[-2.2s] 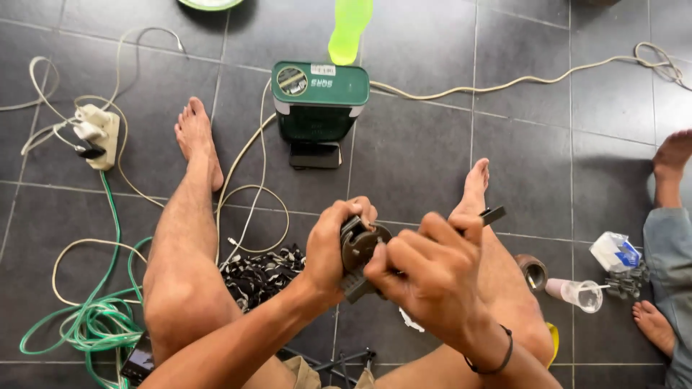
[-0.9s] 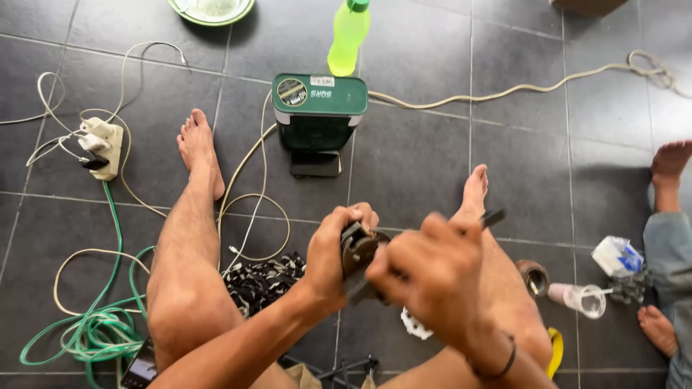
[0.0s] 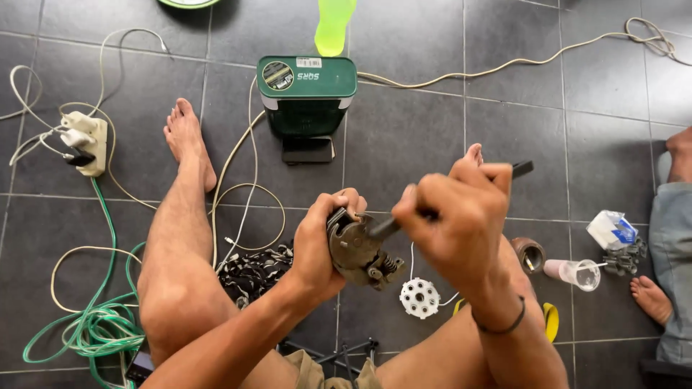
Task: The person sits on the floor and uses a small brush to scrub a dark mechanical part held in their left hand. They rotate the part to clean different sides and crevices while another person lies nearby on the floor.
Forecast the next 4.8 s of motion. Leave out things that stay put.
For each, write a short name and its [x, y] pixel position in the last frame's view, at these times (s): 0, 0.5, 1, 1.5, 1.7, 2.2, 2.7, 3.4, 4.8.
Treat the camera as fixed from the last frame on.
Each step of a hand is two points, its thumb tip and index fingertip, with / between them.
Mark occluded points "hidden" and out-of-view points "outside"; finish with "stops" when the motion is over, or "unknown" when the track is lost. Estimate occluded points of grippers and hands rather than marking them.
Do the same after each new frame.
dark metal mechanical part with spring: [360, 250] [361, 250] [350, 235] [358, 243] [357, 244] [362, 245] [348, 229] [332, 189] [335, 212]
small black brush: [438, 203] [438, 203] [444, 193] [446, 196] [429, 209] [428, 201] [476, 180] [408, 183] [366, 237]
left hand: [346, 199]/[343, 224] [347, 197]/[344, 224] [332, 185]/[333, 211] [341, 191]/[337, 219] [344, 192]/[340, 219] [349, 194]/[347, 219] [327, 182]/[328, 205] [293, 173]/[312, 166] [315, 175]/[338, 186]
right hand: [402, 196]/[421, 232] [399, 195]/[415, 230] [398, 189]/[411, 223] [403, 191]/[417, 222] [382, 202]/[400, 236] [385, 198]/[403, 230] [446, 156]/[467, 194] [378, 195]/[377, 157] [366, 246]/[365, 205]

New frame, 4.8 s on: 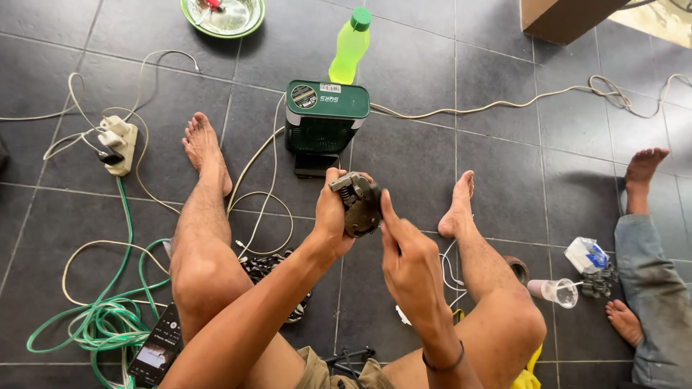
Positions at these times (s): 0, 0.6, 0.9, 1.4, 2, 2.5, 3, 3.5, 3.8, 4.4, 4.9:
dark metal mechanical part with spring: [359, 203] [342, 189] [344, 185] [349, 193] [356, 193] [342, 258] [350, 327] [382, 369] [415, 337] [437, 232] [419, 187]
small black brush: [387, 221] [373, 226] [365, 200] [365, 233] [363, 243] [349, 289] [397, 380] outside outside [471, 257] [452, 203]
left hand: [343, 171]/[363, 182] [324, 154]/[350, 164] [326, 155]/[354, 161] [330, 154]/[361, 163] [337, 165]/[369, 172] [319, 233]/[348, 238] [316, 293]/[362, 299] [353, 334]/[403, 345] [390, 297]/[435, 313] [425, 183]/[460, 199] [405, 144]/[432, 158]
right hand: [386, 231]/[388, 194] [377, 242]/[376, 203] [371, 220]/[364, 187] [372, 249]/[364, 215] [370, 277]/[370, 234] [362, 323]/[354, 276] outside/[414, 377] outside outside [479, 298]/[496, 251] [462, 246]/[470, 199]

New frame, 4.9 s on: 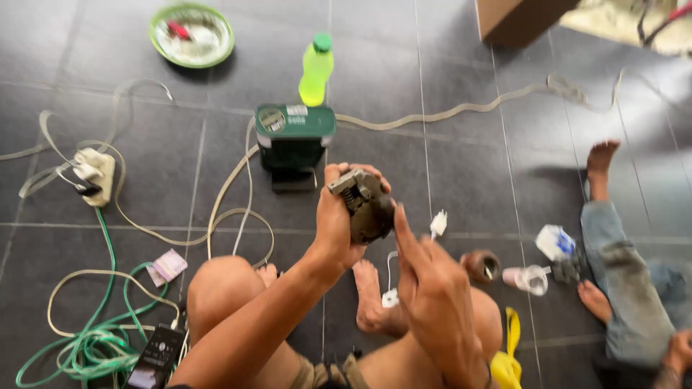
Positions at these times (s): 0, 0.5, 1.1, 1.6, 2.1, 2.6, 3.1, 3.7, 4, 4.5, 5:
dark metal mechanical part with spring: [364, 205] [351, 204] [343, 203] [345, 202] [345, 207] [349, 202] [368, 216] [370, 228] stops
small black brush: [390, 218] [372, 204] [364, 208] [366, 229] [356, 213] [438, 204] [424, 225] [448, 241] [432, 252] [428, 226] [446, 227]
left hand: [350, 169]/[373, 180] [332, 171]/[355, 179] [325, 167]/[356, 179] [324, 162]/[354, 174] [331, 166]/[363, 178] [336, 154]/[368, 176] [363, 174]/[394, 195] [375, 181]/[399, 214] [372, 181]/[398, 213] [367, 179]/[394, 206] [364, 179]/[393, 208]
right hand: [403, 255]/[403, 214] [387, 237]/[380, 198] [387, 243]/[375, 204] [385, 264]/[376, 221] [379, 243]/[369, 190] [441, 208]/[437, 202] [425, 235]/[430, 235] [443, 240]/[452, 246] [435, 252]/[442, 254] [434, 238]/[438, 238] [433, 242]/[437, 245]

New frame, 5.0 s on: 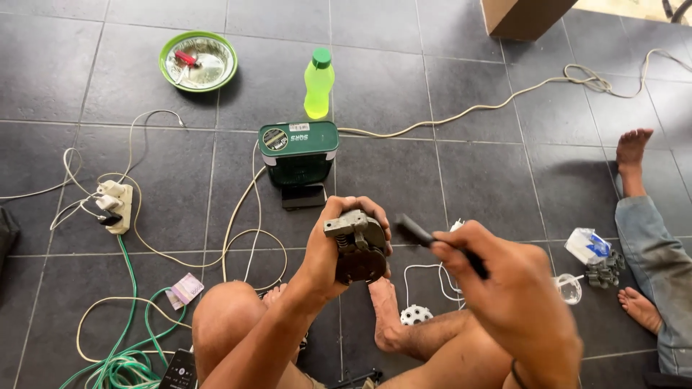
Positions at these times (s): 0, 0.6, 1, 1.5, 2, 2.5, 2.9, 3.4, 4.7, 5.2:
dark metal mechanical part with spring: [358, 246] [348, 245] [350, 238] [366, 215] [366, 211] [372, 224] [376, 239] [373, 250] stops
small black brush: [443, 244] [448, 245] [437, 244] [412, 219] [413, 219] [419, 230] [432, 248] [429, 280] [424, 268] [426, 272]
left hand: [354, 198]/[386, 226] [344, 194]/[375, 221] [340, 190]/[369, 207] [319, 182]/[359, 187] [346, 194]/[361, 175] [333, 204]/[364, 191] [326, 234]/[362, 207] [321, 235]/[358, 217] [311, 225]/[354, 213] [315, 228]/[356, 214]
right hand: [429, 262]/[435, 264] [448, 256]/[450, 253] [422, 247]/[418, 227] [376, 236]/[384, 198] [375, 238]/[380, 207] [370, 272]/[388, 197] [369, 286]/[411, 215] [367, 293]/[401, 228] [357, 288]/[398, 226] [358, 289]/[399, 227]

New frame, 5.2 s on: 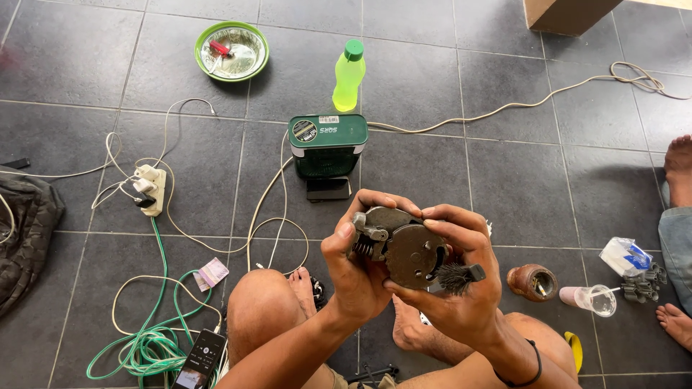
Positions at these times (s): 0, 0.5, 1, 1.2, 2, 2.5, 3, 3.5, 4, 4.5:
dark metal mechanical part with spring: [402, 247] [401, 256] [390, 246] [392, 239] [418, 216] [422, 222] [428, 229] [423, 231] stops
small black brush: [461, 273] [453, 285] [443, 292] [447, 282] [473, 218] [463, 217] [463, 216] [459, 217] [458, 214] [462, 218]
left hand: [350, 222]/[391, 210] [350, 231]/[390, 217] [335, 231]/[373, 212] [343, 222]/[377, 206] [375, 204]/[407, 183] [380, 202]/[407, 193] [398, 199]/[411, 194] [386, 202]/[407, 205] [386, 198]/[409, 202] [379, 192]/[409, 196]
right hand: [388, 286]/[435, 226] [390, 295]/[422, 226] [381, 287]/[418, 221] [384, 278]/[411, 215] [452, 229]/[419, 187] [457, 232]/[424, 203] [470, 233]/[413, 200] [454, 237]/[413, 207] [448, 232]/[415, 204] [459, 226]/[412, 207]

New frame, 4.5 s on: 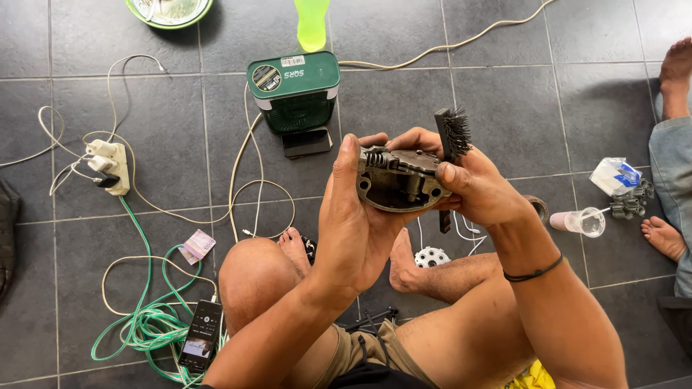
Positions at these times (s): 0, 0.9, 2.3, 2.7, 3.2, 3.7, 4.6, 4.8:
dark metal mechanical part with spring: [401, 179] [407, 176] [394, 222] [392, 222] [392, 223] [396, 218] [386, 220] [384, 221]
small black brush: [448, 162] [466, 171] [456, 248] [455, 251] [453, 258] [458, 250] [434, 262] [429, 263]
left hand: [347, 143]/[384, 143] [366, 163]/[379, 146] [332, 185]/[378, 181] [332, 178]/[379, 182] [333, 172]/[383, 183] [351, 170]/[389, 180] [322, 192]/[371, 187] [322, 193]/[369, 185]
right hand: [444, 174]/[390, 156] [433, 201]/[400, 144] [391, 272]/[410, 195] [389, 272]/[407, 197] [392, 275]/[399, 199] [409, 261]/[403, 197] [379, 267]/[418, 200] [376, 270]/[417, 201]

